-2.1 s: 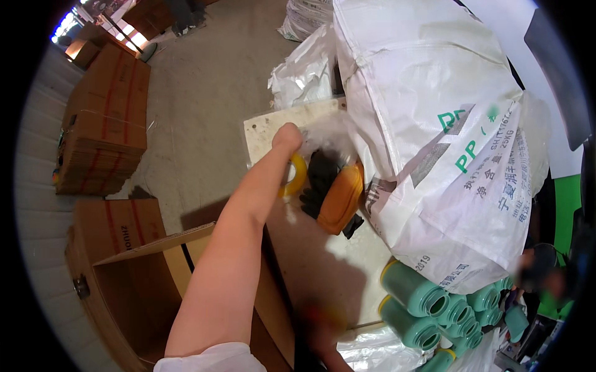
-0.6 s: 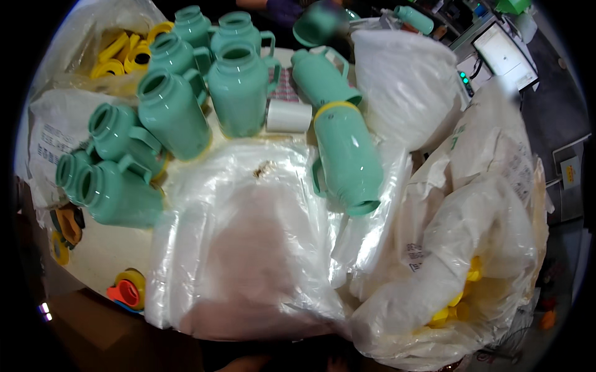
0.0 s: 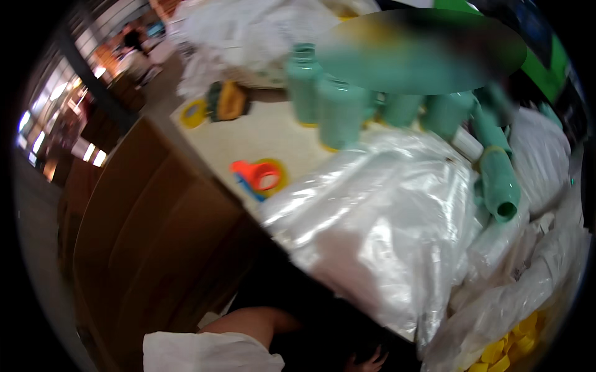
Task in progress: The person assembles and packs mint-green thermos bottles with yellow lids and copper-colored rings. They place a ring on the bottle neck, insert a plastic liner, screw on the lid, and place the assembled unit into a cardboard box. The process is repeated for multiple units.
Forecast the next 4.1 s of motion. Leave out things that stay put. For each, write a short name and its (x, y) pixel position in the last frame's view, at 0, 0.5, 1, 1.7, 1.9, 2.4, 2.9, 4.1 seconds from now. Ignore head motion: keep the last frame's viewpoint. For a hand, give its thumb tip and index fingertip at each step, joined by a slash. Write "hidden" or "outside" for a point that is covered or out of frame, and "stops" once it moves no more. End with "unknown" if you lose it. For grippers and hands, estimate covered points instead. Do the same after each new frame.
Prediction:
large open cardboard box: (158, 246) (158, 246) (158, 246) (151, 247) (154, 253) (156, 249) (160, 248) (138, 261)
mint-green thermos bottle: (340, 113) (340, 113) (340, 113) (340, 113) (340, 113) (340, 113) (340, 113) (328, 96)
left hand: (323, 336)/(325, 334) (301, 339)/(308, 332) (161, 170)/(156, 157) (163, 332)/(158, 314) (207, 334)/(194, 315) (194, 279)/(186, 267) (228, 280)/(219, 267) (339, 141)/(326, 112)
right hand: (352, 353)/(382, 345) (285, 332)/(298, 321) (251, 324)/(254, 311) (183, 284)/(176, 276) (226, 308)/(214, 286) (208, 307)/(207, 285) (244, 327)/(237, 315) (510, 304)/(520, 296)

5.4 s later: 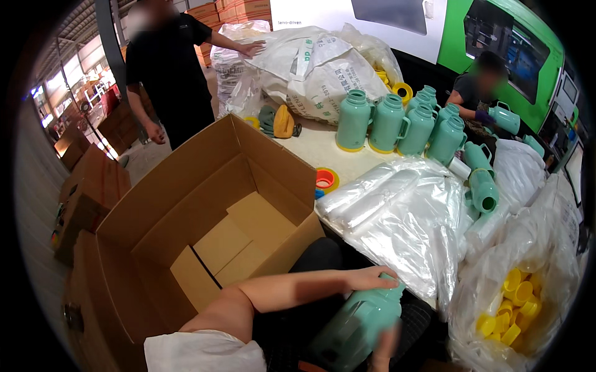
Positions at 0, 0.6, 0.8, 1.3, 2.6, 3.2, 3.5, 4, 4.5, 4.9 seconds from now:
mint-green thermos bottle: (363, 321) (362, 310) (372, 320) (365, 318) (352, 314) (346, 315) (350, 320) (383, 297) (379, 298) (373, 255)
copper-colored ring: hidden hidden hidden outside (368, 295) (366, 302) (374, 307) (383, 322) (348, 341) (378, 304)
left hand: (393, 283)/(396, 275) (351, 162)/(352, 143) (385, 273)/(394, 275) (387, 262)/(392, 261) (367, 288)/(370, 276) (356, 284)/(366, 279) (375, 290)/(383, 291) (341, 283)/(350, 295) (351, 295)/(365, 281) (338, 275)/(345, 249)
right hand: (387, 326)/(388, 311) (369, 317)/(387, 300) (361, 324)/(381, 305) outside (379, 300)/(390, 299) (382, 303)/(386, 294) (396, 294)/(391, 294) (374, 333)/(419, 320) (492, 335)/(505, 333) (415, 332)/(427, 319)

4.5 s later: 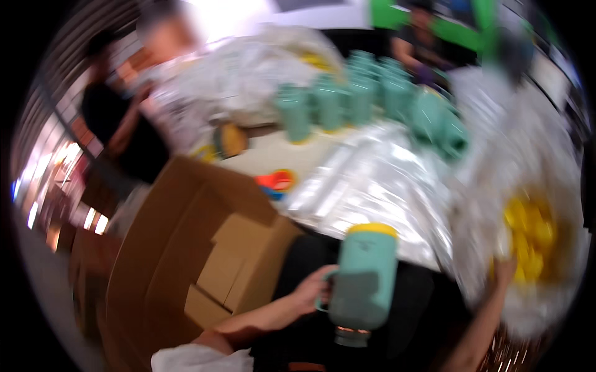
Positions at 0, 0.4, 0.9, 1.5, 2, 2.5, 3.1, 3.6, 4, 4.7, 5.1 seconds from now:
mint-green thermos bottle: (363, 279) (337, 242) (336, 266) (365, 309) (360, 307) (360, 307) (360, 307) (353, 298) (352, 300) (330, 290) (229, 273)
copper-colored ring: (353, 330) (364, 286) hidden hidden hidden hidden hidden hidden hidden hidden hidden
yellow thermos lid: hidden (398, 297) (333, 323) (308, 322) (305, 322) (305, 322) (305, 322) (301, 327) (281, 330) (254, 333) (240, 334)
clear plastic bag: hidden hidden hidden (375, 211) (389, 211) (402, 237) (382, 254) (372, 258) (364, 262) (332, 280) (230, 266)
left hand: (335, 287)/(345, 268) (312, 273)/(309, 246) (305, 288)/(307, 260) (369, 252)/(366, 253) (393, 235)/(392, 237) (373, 254)/(371, 254) (356, 266)/(355, 269) (342, 263)/(342, 267) (330, 284)/(324, 287) (303, 315)/(294, 301) (208, 302)/(196, 284)
right hand: (508, 263)/(522, 255) (411, 303)/(422, 282) (353, 310)/(336, 303) (395, 301)/(395, 279) (404, 256)/(406, 257) (441, 268)/(440, 267) (422, 281)/(420, 284) (403, 283)/(401, 282) (391, 289)/(397, 291) (341, 312)/(347, 304) (260, 345)/(254, 315)

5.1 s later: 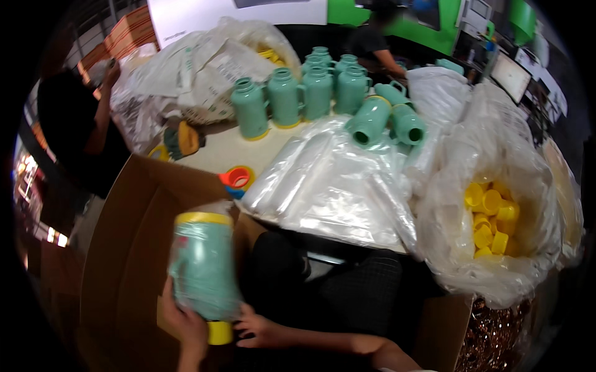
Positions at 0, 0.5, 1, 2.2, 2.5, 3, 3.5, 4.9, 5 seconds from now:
mint-green thermos bottle with a smudge: (370, 121) (370, 121) (381, 117) (319, 299) (317, 299) (317, 296) (312, 293) (323, 289) (320, 289)
copper-colored ring: hidden hidden hidden hidden (479, 311) (495, 296) (323, 248) (317, 274) (320, 276)
left hand: (186, 301)/(171, 281) (201, 349)/(199, 340) (200, 287)/(191, 266) (315, 249)/(314, 230) (312, 251)/(311, 235) (308, 256)/(311, 242) (312, 263)/(313, 243) (319, 275)/(318, 258) (321, 276)/(317, 255)
right hand: (243, 342)/(233, 311) (324, 233)/(329, 225) (367, 134)/(388, 143) (474, 317)/(476, 316) (475, 317)/(476, 316) (487, 316)/(490, 315) (333, 251)/(331, 248) (333, 276)/(337, 263) (336, 276)/(339, 263)

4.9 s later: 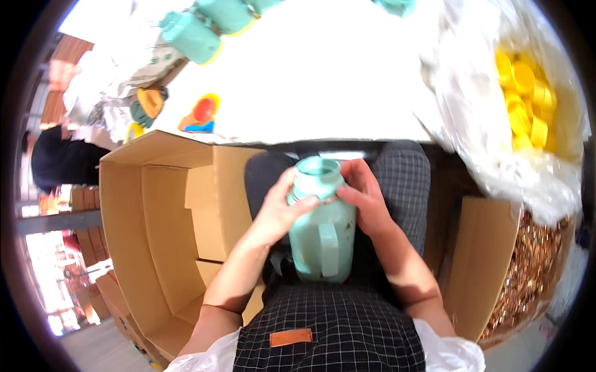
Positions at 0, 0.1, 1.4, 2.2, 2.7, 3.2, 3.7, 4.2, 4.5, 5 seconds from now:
mint-green thermos bottle with a smudge: (321, 223) (321, 223) (326, 237) (310, 218) (313, 214) (301, 214) (307, 170) (263, 8) outside outside
copper-colored ring: (319, 195) (323, 196) (326, 228) (300, 189) (307, 183) (287, 186) (294, 140) outside outside outside
rolled bundle of clear plastic bags: hidden hidden hidden (423, 115) (401, 41) hidden hidden hidden hidden hidden
left hand: (319, 198)/(316, 172) (322, 198)/(315, 168) (310, 186)/(318, 175) (294, 190)/(291, 155) (300, 184)/(296, 152) (276, 185)/(278, 152) (292, 152)/(294, 122) outside outside outside
right hand: (339, 193)/(342, 173) (343, 193)/(344, 172) (331, 185)/(328, 181) (401, 124)/(382, 95) (410, 59)/(419, 31) (459, 147)/(430, 125) (406, 210)/(416, 202) (409, 117)/(410, 116) outside outside

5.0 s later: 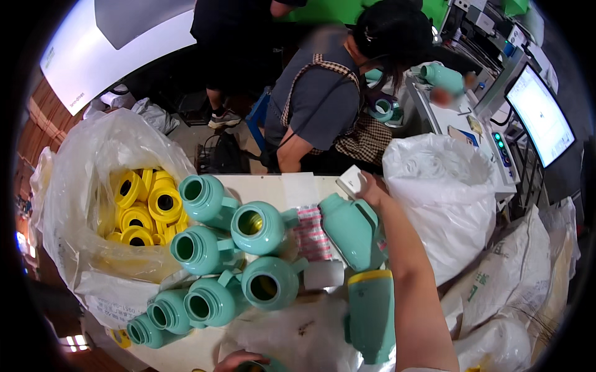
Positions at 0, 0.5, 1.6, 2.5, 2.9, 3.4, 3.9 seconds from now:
mint-green thermos bottle with a smudge: (261, 366) (274, 362) (282, 356) (282, 356) (282, 356) (286, 356) outside
copper-colored ring: outside (259, 345) hidden (267, 322) (267, 322) (267, 326) outside
white tissue pack: (352, 181) (369, 172) (395, 324) (421, 308) stops
white tissue sheet: hidden hidden (336, 348) outside outside outside outside
left hand: outside/(264, 363) (256, 347)/(248, 328) (311, 358)/(314, 351) outside (282, 348)/(264, 335) (270, 318)/(249, 311) outside
right hand: (360, 190)/(365, 172) (387, 183)/(375, 175) (424, 343)/(412, 326) outside outside outside outside

